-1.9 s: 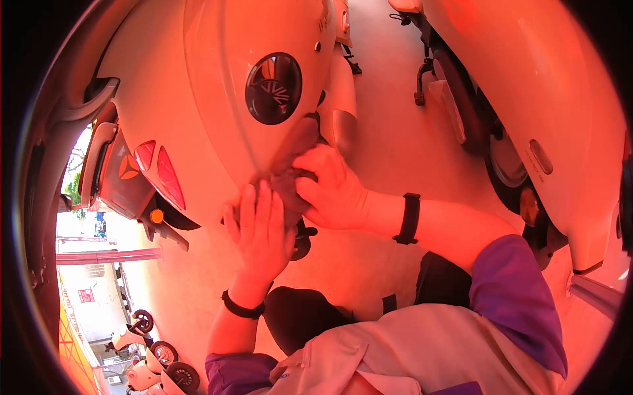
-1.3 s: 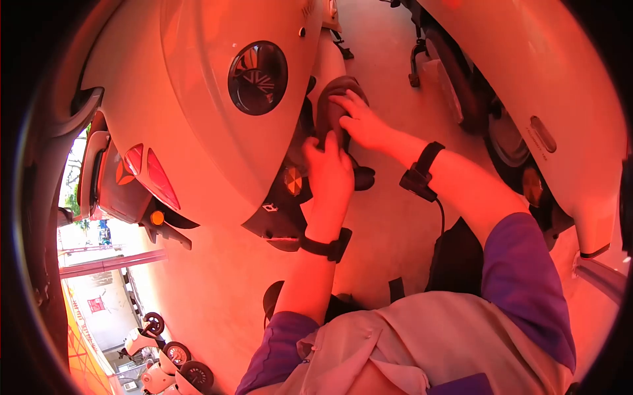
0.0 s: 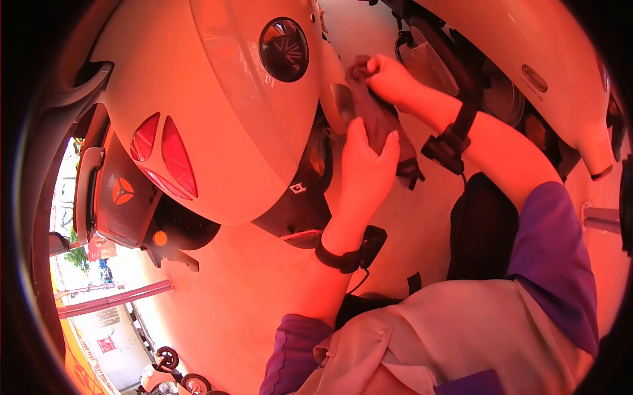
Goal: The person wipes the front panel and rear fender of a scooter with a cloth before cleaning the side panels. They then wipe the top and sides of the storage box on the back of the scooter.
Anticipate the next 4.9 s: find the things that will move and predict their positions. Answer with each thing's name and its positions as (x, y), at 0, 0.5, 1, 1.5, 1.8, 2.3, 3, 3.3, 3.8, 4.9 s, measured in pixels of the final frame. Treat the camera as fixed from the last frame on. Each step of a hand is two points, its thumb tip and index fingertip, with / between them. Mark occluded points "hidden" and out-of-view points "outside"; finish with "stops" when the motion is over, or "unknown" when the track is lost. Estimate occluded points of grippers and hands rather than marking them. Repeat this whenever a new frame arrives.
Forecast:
grey and purple cleaning cloth: (377, 117) (360, 112) (346, 108) (340, 98) (329, 81) (328, 81) (332, 81) (353, 94) (347, 99) (365, 152)
left hand: (394, 134)/(375, 124) (443, 75)/(422, 58) (368, 130)/(350, 125) (370, 114)/(360, 109) (345, 85)/(335, 83) (342, 84)/(334, 87) (345, 89)/(335, 88) (367, 102)/(358, 98) (367, 121)/(358, 113) (390, 170)/(386, 161)
right hand: (362, 81)/(363, 74) (409, 45)/(394, 28) (326, 87)/(321, 69) (314, 84)/(309, 70) (301, 59)/(300, 48) (299, 51)/(304, 43) (298, 48)/(307, 39) (322, 66)/(328, 62) (310, 72)/(311, 52) (332, 139)/(321, 134)

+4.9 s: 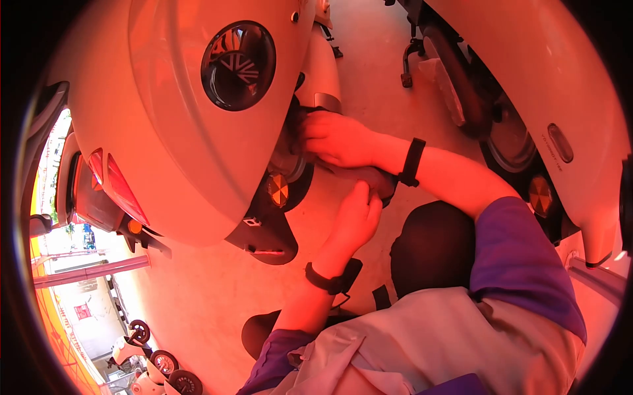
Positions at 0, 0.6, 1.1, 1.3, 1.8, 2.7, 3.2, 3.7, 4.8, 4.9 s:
grey and purple cleaning cloth: (351, 173) (359, 166) (348, 164) (357, 176) (342, 156) (348, 155) (342, 159) (350, 155) (349, 147) (348, 146)
left hand: (375, 196)/(372, 185) (373, 189)/(370, 178) (365, 182)/(359, 176) (378, 193)/(372, 189) (353, 183)/(348, 176) (357, 182)/(351, 164) (363, 185)/(361, 169) (371, 180)/(368, 167) (364, 183)/(358, 177) (354, 178)/(348, 170)
right hand: (317, 153)/(306, 147) (313, 138)/(303, 136) (308, 128)/(299, 124) (321, 164)/(317, 162) (313, 111)/(302, 105) (333, 103)/(341, 92) (314, 121)/(324, 93) (326, 113)/(332, 106) (323, 104)/(329, 76) (331, 92)/(332, 87)

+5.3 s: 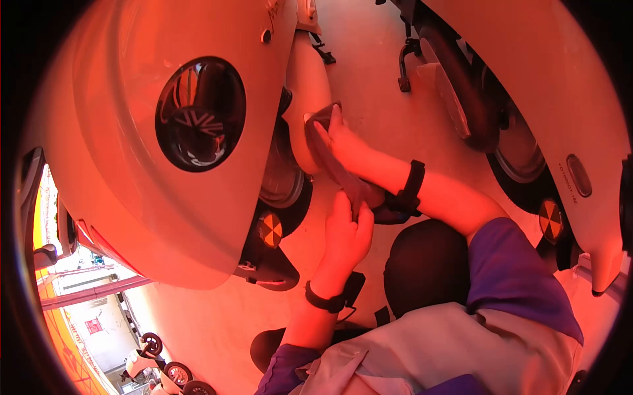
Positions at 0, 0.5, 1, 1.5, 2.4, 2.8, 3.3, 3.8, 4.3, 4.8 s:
grey and purple cleaning cloth: (341, 170) (323, 102) (335, 143) (336, 149) (338, 187) (313, 168) (326, 172) (274, 175) (178, 254) (84, 227)
left hand: (363, 204)/(357, 193) (332, 116)/(328, 109) (348, 171)/(342, 161) (357, 198)/(348, 181) (365, 209)/(359, 195) (338, 199)/(329, 182) (351, 204)/(343, 185) (308, 236)/(271, 211) (173, 289)/(156, 264) (76, 250)/(60, 228)
right hand: (309, 127)/(334, 105) (285, 64)/(291, 42) (293, 95)/(288, 72) (308, 151)/(299, 129) (293, 158)/(292, 148) (295, 134)/(297, 108) (307, 135)/(314, 114) (255, 102)/(261, 68) (168, 164)/(120, 140) (87, 190)/(38, 147)

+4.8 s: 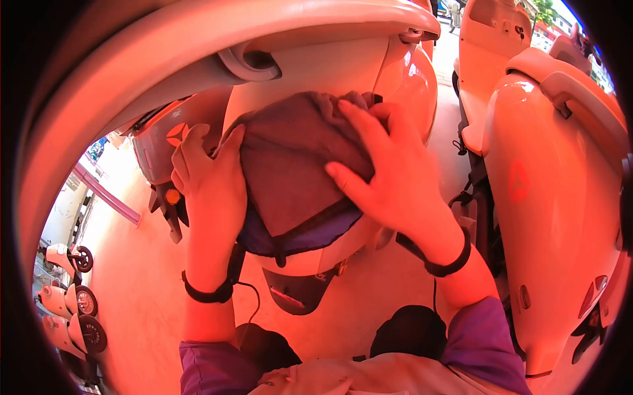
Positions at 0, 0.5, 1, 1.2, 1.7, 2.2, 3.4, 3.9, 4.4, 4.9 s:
grey and purple cleaning cloth: (297, 173) (292, 176) (271, 214) (285, 147) (252, 203) (280, 162) (338, 187) (325, 259) hidden hidden
left hand: (228, 162)/(232, 133) (288, 204)/(254, 146) (250, 214)/(237, 171) (251, 143)/(242, 101) (232, 197)/(231, 156) (246, 156)/(243, 108) (315, 201)/(316, 161) (303, 269)/(306, 252) unknown
right hand: (340, 168)/(346, 110) (325, 143)/(320, 105) (317, 217)/(285, 194) (338, 112)/(325, 83) (283, 227)/(258, 203) (316, 150)/(311, 115) (362, 205)/(361, 180) (344, 260)/(350, 232) unknown

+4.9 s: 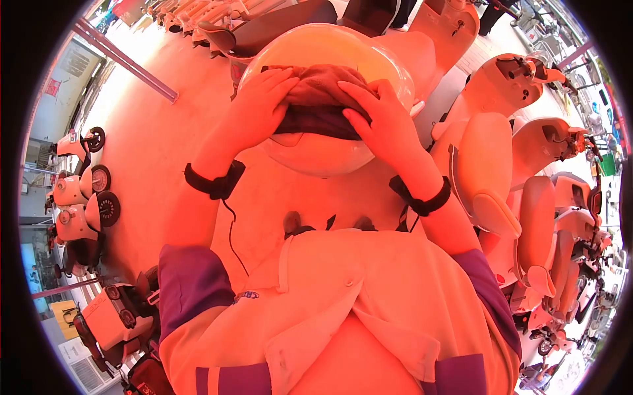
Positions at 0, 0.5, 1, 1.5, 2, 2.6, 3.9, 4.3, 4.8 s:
grey and purple cleaning cloth: (320, 99) (296, 84) (274, 106) (278, 81) (266, 59) (276, 52) (303, 23) (283, 35) (297, 29)
left hand: (277, 103)/(291, 76) (281, 75)/(285, 51) (253, 106)/(266, 79) (263, 81)/(275, 55) (258, 80)/(273, 50) (267, 64)/(287, 41) (309, 28)/(328, 21) (271, 43)/(290, 27) (307, 30)/(322, 22)
right hand: (349, 118)/(345, 88) (320, 85)/(329, 63) (291, 129)/(301, 93) (301, 107)/(301, 74) (262, 79)/(265, 53) (268, 70)/(280, 48) (279, 31)/(293, 12) (252, 63)/(266, 38) (279, 34)/(294, 14)

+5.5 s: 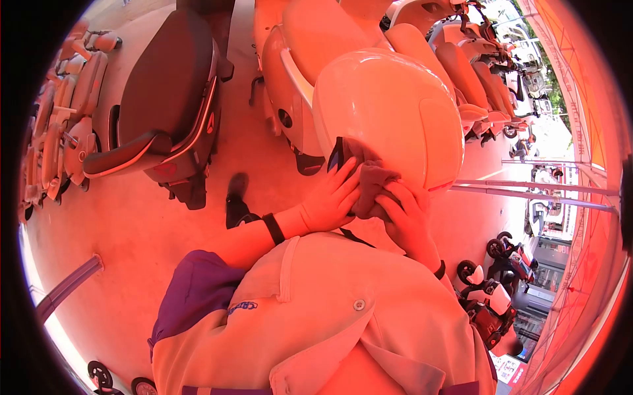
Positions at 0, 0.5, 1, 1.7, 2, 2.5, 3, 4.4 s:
grey and purple cleaning cloth: (366, 180) (378, 174) (371, 166) (370, 166) (371, 177) (381, 166) (352, 167) (334, 74)
left hand: (351, 206)/(366, 175) (349, 201)/(357, 164) (347, 185)/(348, 148) (344, 185)/(350, 145) (344, 193)/(350, 155) (363, 184)/(371, 144) (362, 179)/(358, 146) (329, 87)/(334, 71)
right hand: (385, 206)/(379, 194) (405, 198)/(400, 177) (395, 193)/(390, 173) (386, 198)/(384, 177) (387, 201)/(384, 182) (393, 193)/(392, 171) (366, 199)/(360, 181) (339, 94)/(334, 68)

